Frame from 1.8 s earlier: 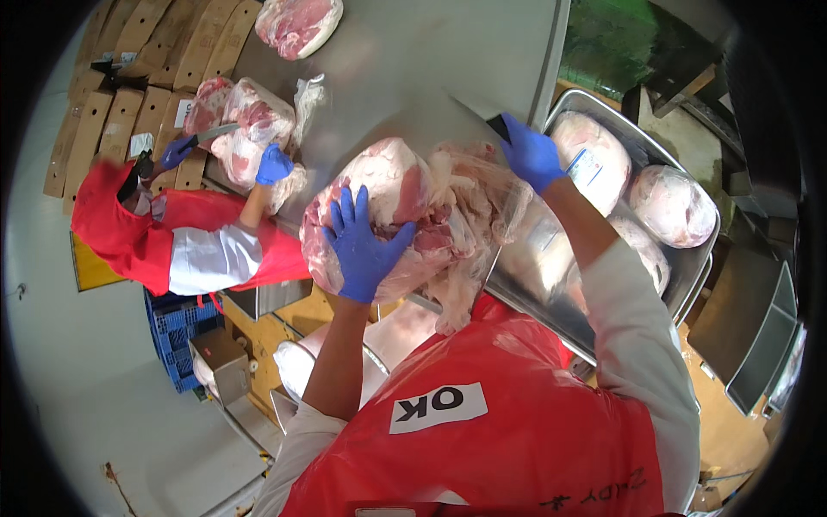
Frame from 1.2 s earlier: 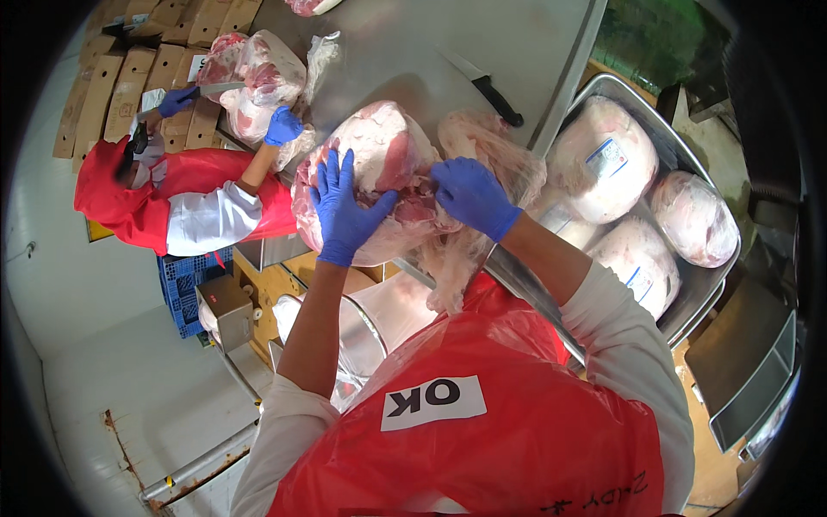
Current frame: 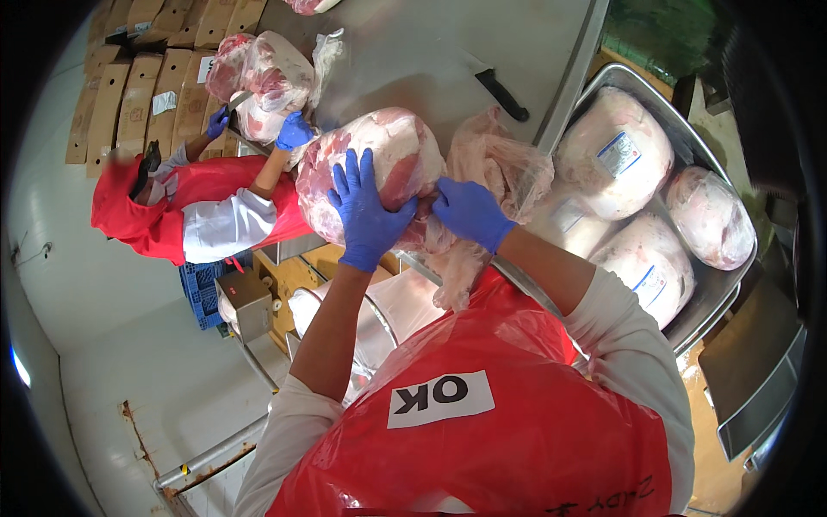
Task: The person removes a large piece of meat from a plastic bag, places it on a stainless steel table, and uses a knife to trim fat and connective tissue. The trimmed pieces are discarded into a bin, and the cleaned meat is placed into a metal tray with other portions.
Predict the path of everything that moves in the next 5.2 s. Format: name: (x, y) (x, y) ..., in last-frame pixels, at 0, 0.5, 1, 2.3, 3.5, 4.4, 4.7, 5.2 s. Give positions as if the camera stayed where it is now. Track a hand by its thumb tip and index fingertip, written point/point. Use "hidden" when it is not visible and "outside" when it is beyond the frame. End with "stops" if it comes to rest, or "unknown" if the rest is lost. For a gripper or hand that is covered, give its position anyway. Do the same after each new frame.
large red and white cut of raw meat: (371, 173) (368, 162) (357, 163) (363, 171) (363, 171) (363, 171) (363, 171) (376, 173)
crumpled clear plastic bag: (488, 185) (491, 201) (472, 217) (299, 304) (324, 320) hidden hidden hidden
left hand: (411, 201)/(366, 151) (386, 167)/(344, 133) (398, 171)/(351, 135) (322, 301)/(313, 294) (306, 322)/(314, 307) (358, 291)/(356, 288) (331, 200)/(335, 191) (338, 147)/(353, 136)
right hand: (438, 198)/(440, 194) (508, 191)/(508, 186) (469, 256)/(461, 196) (301, 311)/(287, 289) (347, 279)/(344, 263) (510, 221)/(515, 210) (444, 200)/(459, 168) (417, 186)/(450, 171)

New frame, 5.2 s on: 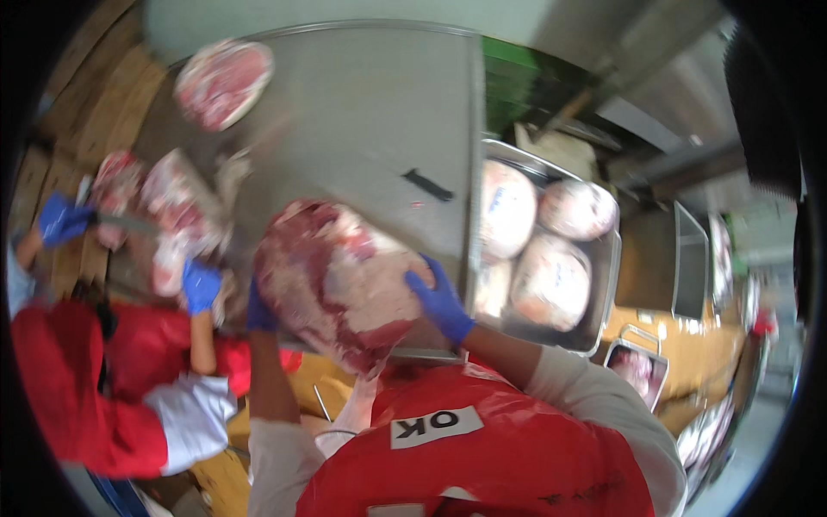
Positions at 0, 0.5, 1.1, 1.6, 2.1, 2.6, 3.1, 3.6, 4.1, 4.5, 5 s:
large red and white cut of raw meat: (339, 284) (362, 284) (468, 330) (650, 435) (650, 469) (650, 469) hidden hidden hidden hidden hidden
left hand: (258, 279)/(268, 266) (254, 280)/(277, 270) (303, 298)/(318, 277) (639, 362)/(634, 354) (611, 429)/(609, 418) (503, 344)/(484, 328) (426, 361)/(414, 352) (358, 309)/(319, 302) (462, 284)/(438, 257) (302, 271)/(270, 268) (365, 220)/(351, 205)
right hand: (407, 275)/(419, 257) (442, 234)/(415, 234) (560, 288)/(531, 279) (645, 450)/(643, 437) (591, 487)/(589, 485) (583, 399)/(580, 398) (585, 352)/(584, 349) (588, 344)/(586, 343) (571, 325)/(568, 326) (585, 351)/(583, 354) (567, 379)/(564, 382)

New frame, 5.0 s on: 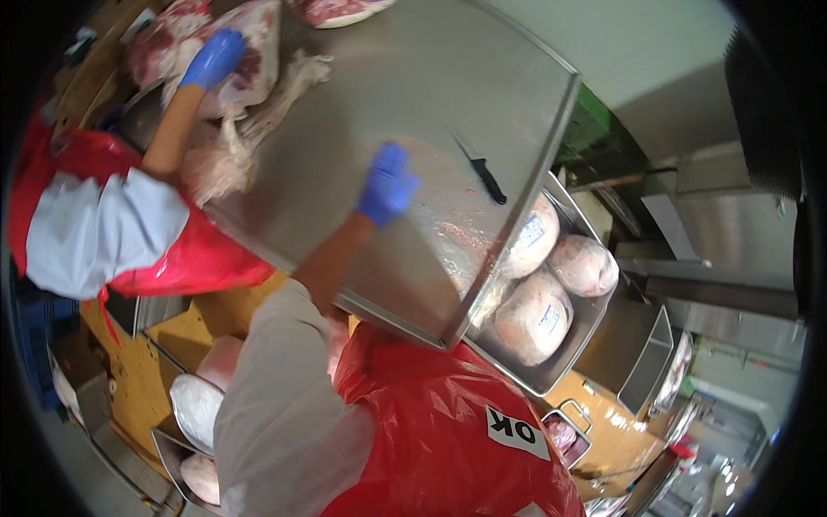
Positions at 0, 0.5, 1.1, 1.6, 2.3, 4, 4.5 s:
left hand: (413, 181)/(406, 161) (442, 186)/(438, 162) (460, 249)/(456, 219) (466, 294)/(453, 259) (459, 209)/(451, 180) (413, 312)/(400, 269) (431, 241)/(422, 210)
right hand: (517, 407)/(513, 409) (516, 415)/(512, 417) (516, 404)/(511, 405) (509, 412)/(507, 412) (523, 418)/(519, 419) (524, 382)/(521, 382) (520, 395)/(517, 395)

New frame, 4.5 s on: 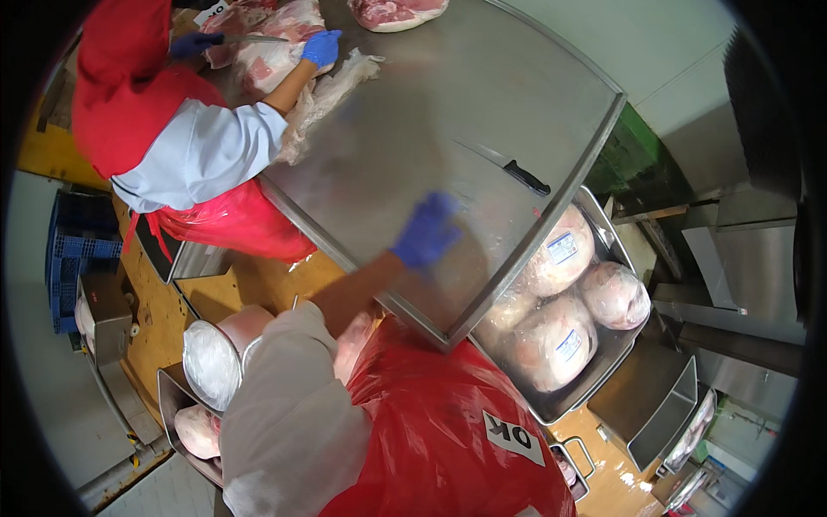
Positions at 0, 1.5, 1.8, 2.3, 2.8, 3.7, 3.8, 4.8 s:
large bagged pale meat with blue label: (553, 344) (553, 344) (553, 344) (553, 344) (551, 342) (526, 350) stops
left hand: (455, 235)/(452, 205) (565, 304)/(579, 284) (414, 277)/(429, 224) (518, 312)/(529, 267) (508, 278)/(517, 256) (505, 278)/(513, 264) (506, 277)/(514, 264) (514, 277)/(524, 262)
right hand: (524, 422)/(521, 421) (507, 441)/(504, 440) (503, 443)/(499, 444) (508, 427)/(506, 426) (558, 369)/(568, 368) (579, 333)/(577, 334) (579, 335)/(578, 337) (549, 348)/(551, 347)

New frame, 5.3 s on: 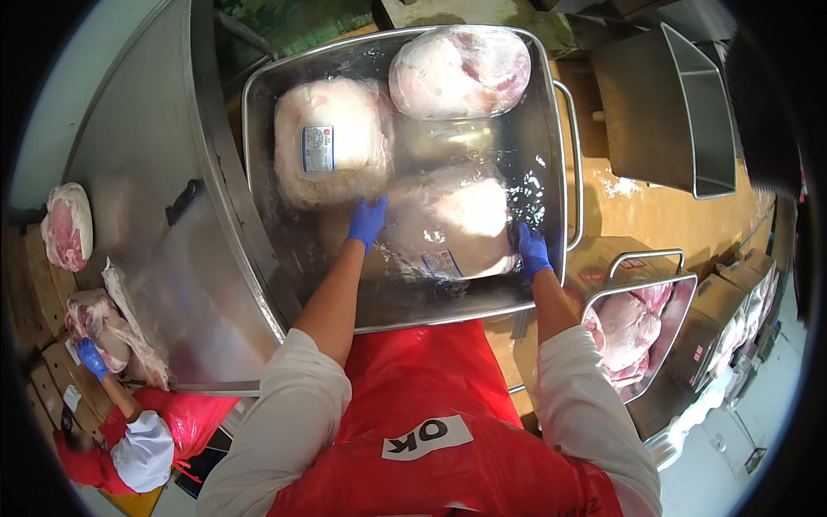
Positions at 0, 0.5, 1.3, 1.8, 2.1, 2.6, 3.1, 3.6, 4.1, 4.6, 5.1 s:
large bagged pale meat with blue label: (448, 225) (452, 227) (448, 230) (431, 230) (436, 228) (438, 227) (390, 272) (271, 320) (253, 335) (248, 334) (244, 330)
left hand: (383, 198)/(374, 200) (390, 185)/(403, 192) (383, 191)/(396, 196) (369, 195)/(378, 204) (369, 195)/(382, 198) (364, 204)/(377, 205) (272, 286)/(285, 264) (200, 350)/(209, 338) (222, 364)/(183, 353) (214, 377)/(181, 362) (213, 377)/(182, 364)
right hand: (517, 223)/(519, 230) (519, 227)/(511, 235) (517, 216)/(504, 218) (506, 226)/(494, 234) (511, 220)/(493, 221) (516, 217)/(495, 212) (500, 230)/(477, 216) (298, 283)/(336, 273) (336, 252)/(358, 234) (442, 61)/(460, 27) (438, 61)/(462, 31)

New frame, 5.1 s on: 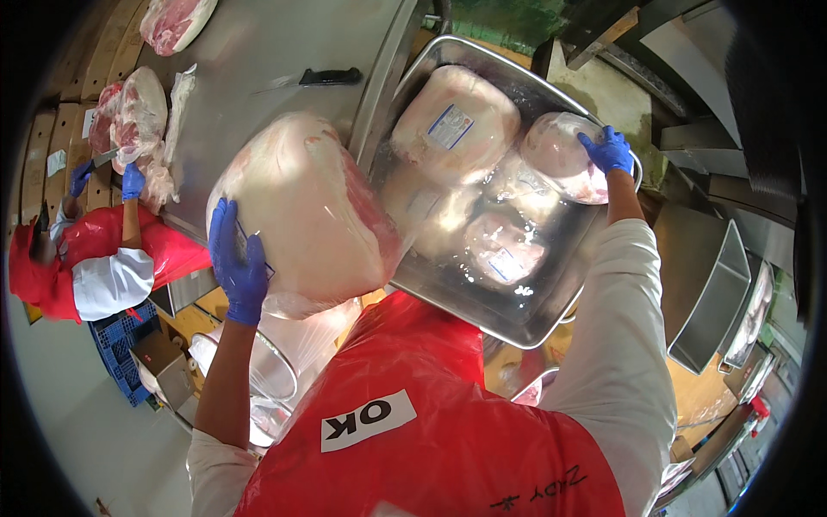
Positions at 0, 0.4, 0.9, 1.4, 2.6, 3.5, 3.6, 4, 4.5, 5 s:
large bagged pale meat with blue label: (302, 216) (305, 217) (307, 217) (305, 208) (306, 205) (302, 215) (300, 218) (326, 193) (326, 189) (300, 213)
smaller bagged pink meat: (569, 156) (543, 185) (539, 191) (531, 201) (508, 234) (499, 245) stops
left hand: (255, 236)/(232, 205) (253, 235)/(232, 204) (249, 233)/(230, 203) (245, 236)/(223, 205) (244, 239)/(220, 207) (266, 218)/(237, 195) (272, 233)/(241, 206) (317, 294)/(303, 265) (335, 299)/(344, 294) (273, 341)/(281, 333)
right hand: (576, 138)/(604, 131) (528, 211)/(549, 202) (524, 253)/(539, 251) (550, 166)/(566, 161) (546, 192)/(548, 198) (408, 268)/(406, 260) (416, 275)/(414, 269) (411, 286)/(411, 284) (427, 286)/(429, 282) (422, 275)/(425, 276)

